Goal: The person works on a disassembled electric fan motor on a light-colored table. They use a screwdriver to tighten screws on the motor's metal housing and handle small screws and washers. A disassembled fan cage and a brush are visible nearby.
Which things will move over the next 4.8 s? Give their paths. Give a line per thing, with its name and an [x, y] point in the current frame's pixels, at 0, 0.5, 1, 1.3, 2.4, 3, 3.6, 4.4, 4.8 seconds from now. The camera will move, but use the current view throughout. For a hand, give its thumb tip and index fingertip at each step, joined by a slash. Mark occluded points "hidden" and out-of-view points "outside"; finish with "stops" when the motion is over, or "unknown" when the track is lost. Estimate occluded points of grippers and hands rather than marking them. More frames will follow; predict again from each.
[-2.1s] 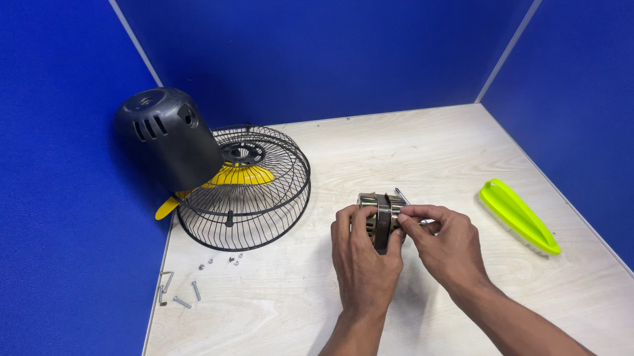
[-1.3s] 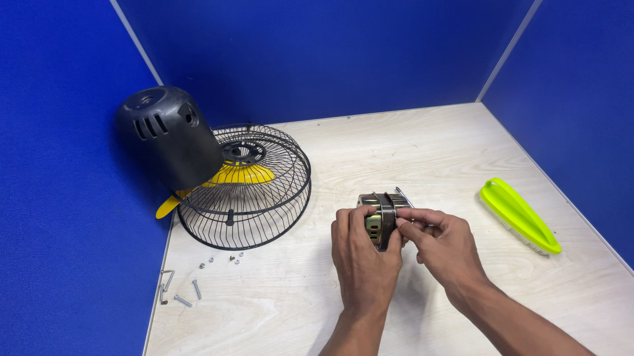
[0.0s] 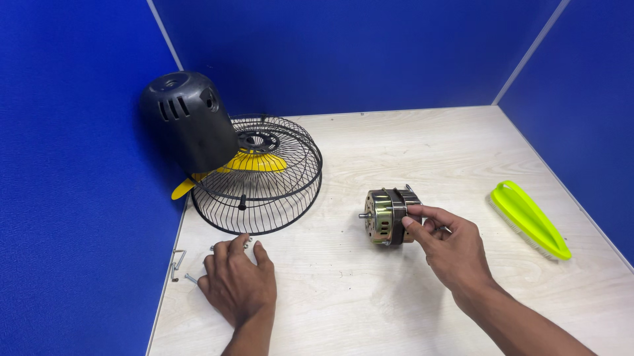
left hand: [258, 250]/[243, 244] [262, 239]/[255, 239] [351, 221]/[350, 220] [372, 221]/[370, 213] [381, 215]/[376, 208] [387, 219]/[382, 207] [390, 212]/[386, 201] [388, 215]/[384, 206] [387, 211]/[380, 202]

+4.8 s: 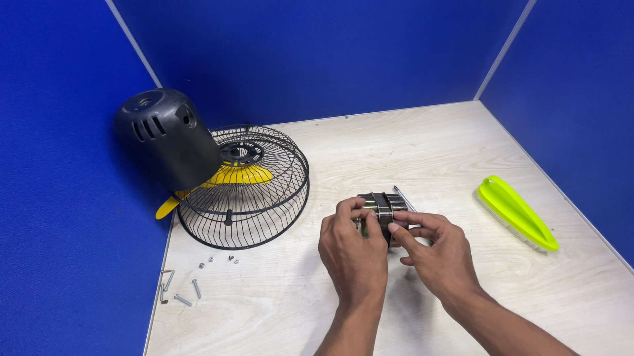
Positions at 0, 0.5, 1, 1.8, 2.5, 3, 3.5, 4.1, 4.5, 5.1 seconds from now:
left hand: [372, 218]/[364, 208] [373, 217]/[368, 211] [372, 219]/[364, 212] [372, 218]/[364, 209] [374, 214]/[363, 210] [372, 215]/[373, 219] stops

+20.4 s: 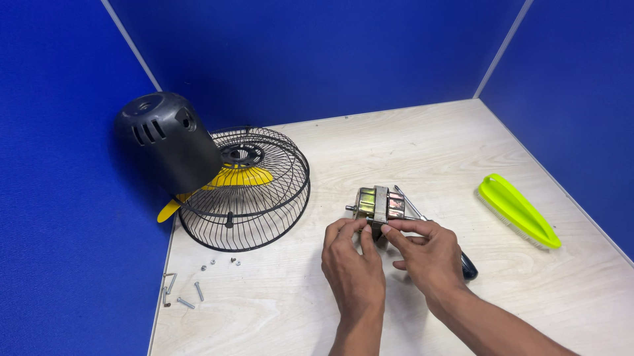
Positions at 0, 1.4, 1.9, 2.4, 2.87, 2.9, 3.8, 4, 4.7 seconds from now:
metal fan motor: [380, 209] [380, 213] [381, 211] [375, 206] [354, 200] stops
black-handled screwdriver: [422, 218] [427, 222] [444, 234] [456, 224] [430, 235] [430, 235] [416, 234] stops
left hand: [365, 230]/[364, 223] [370, 232]/[366, 225] [395, 237]/[370, 220] [377, 228]/[360, 211] [357, 219]/[342, 205] stops
right hand: [384, 233]/[388, 228] [430, 223]/[452, 231] [463, 242]/[482, 224] [467, 247]/[477, 240] [445, 247]/[448, 252] [444, 247]/[447, 251] [431, 251]/[448, 246] [434, 247]/[439, 249] [443, 238]/[437, 259]

